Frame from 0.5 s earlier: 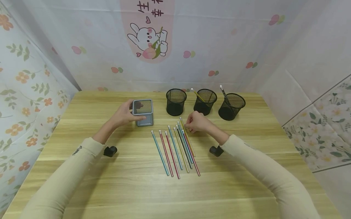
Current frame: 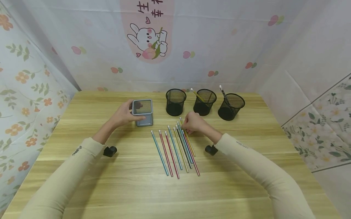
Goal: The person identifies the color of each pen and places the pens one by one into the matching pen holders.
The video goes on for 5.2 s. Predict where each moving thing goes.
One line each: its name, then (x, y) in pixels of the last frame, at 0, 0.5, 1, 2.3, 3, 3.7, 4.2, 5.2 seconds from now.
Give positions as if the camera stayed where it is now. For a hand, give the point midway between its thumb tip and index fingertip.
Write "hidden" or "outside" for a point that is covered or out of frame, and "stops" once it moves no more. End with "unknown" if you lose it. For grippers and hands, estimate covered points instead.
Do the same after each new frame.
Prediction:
yellow pencil: (188, 137) (189, 137) (191, 136) (201, 121) (204, 111) (208, 103) (215, 89) (210, 94)
right hand: (186, 129) (185, 129) (187, 128) (201, 116) (205, 108) (209, 94) (218, 79) (213, 86)

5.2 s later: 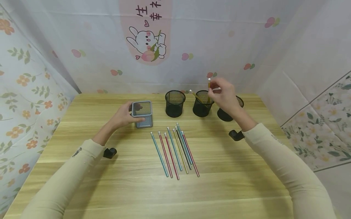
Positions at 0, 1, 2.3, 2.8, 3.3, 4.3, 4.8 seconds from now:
yellow pencil: (208, 96) (203, 99) (199, 100) stops
right hand: (211, 87) (205, 97) (202, 106) (196, 123) (190, 137) (188, 141) (189, 140)

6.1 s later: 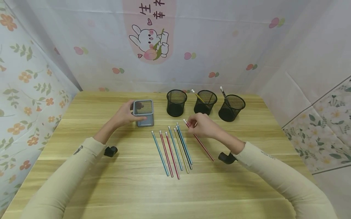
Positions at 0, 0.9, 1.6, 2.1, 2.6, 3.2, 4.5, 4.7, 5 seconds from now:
red pencil: (199, 141) (198, 130) (193, 121) (189, 112) (187, 103) (183, 95) (178, 102) stops
right hand: (192, 129) (192, 119) (192, 111) (191, 105) (189, 97) (187, 91) (179, 100) stops

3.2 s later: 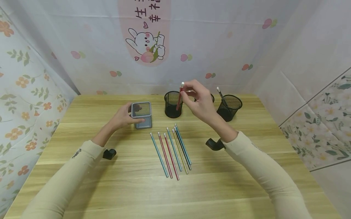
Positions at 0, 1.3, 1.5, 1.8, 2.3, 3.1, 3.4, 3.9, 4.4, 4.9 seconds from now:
red pencil: (180, 96) (175, 103) (174, 104) (174, 104) stops
right hand: (184, 92) (176, 101) (176, 102) (175, 103) (178, 104) (182, 122) (183, 129) (182, 134) stops

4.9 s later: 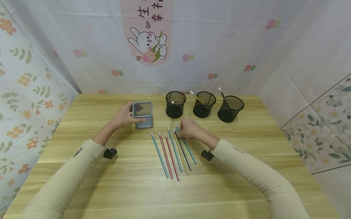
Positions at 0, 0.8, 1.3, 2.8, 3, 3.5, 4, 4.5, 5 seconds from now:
blue pencil: (186, 145) (190, 143) (190, 142) (187, 136) (187, 136) (185, 131) (182, 127) (179, 121) (176, 113)
right hand: (182, 136) (186, 134) (186, 134) (183, 127) (183, 126) (181, 122) (179, 119) (177, 113) (176, 106)

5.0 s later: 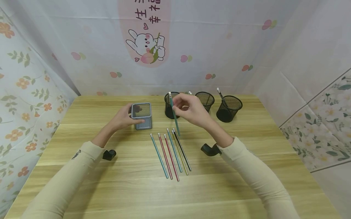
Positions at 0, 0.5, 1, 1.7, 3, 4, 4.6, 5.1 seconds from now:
blue pencil: (174, 114) (168, 106) (160, 101) (151, 107) (147, 116) stops
right hand: (175, 107) (171, 101) (165, 98) (155, 105) (157, 112) (172, 128) (180, 135) (181, 139)

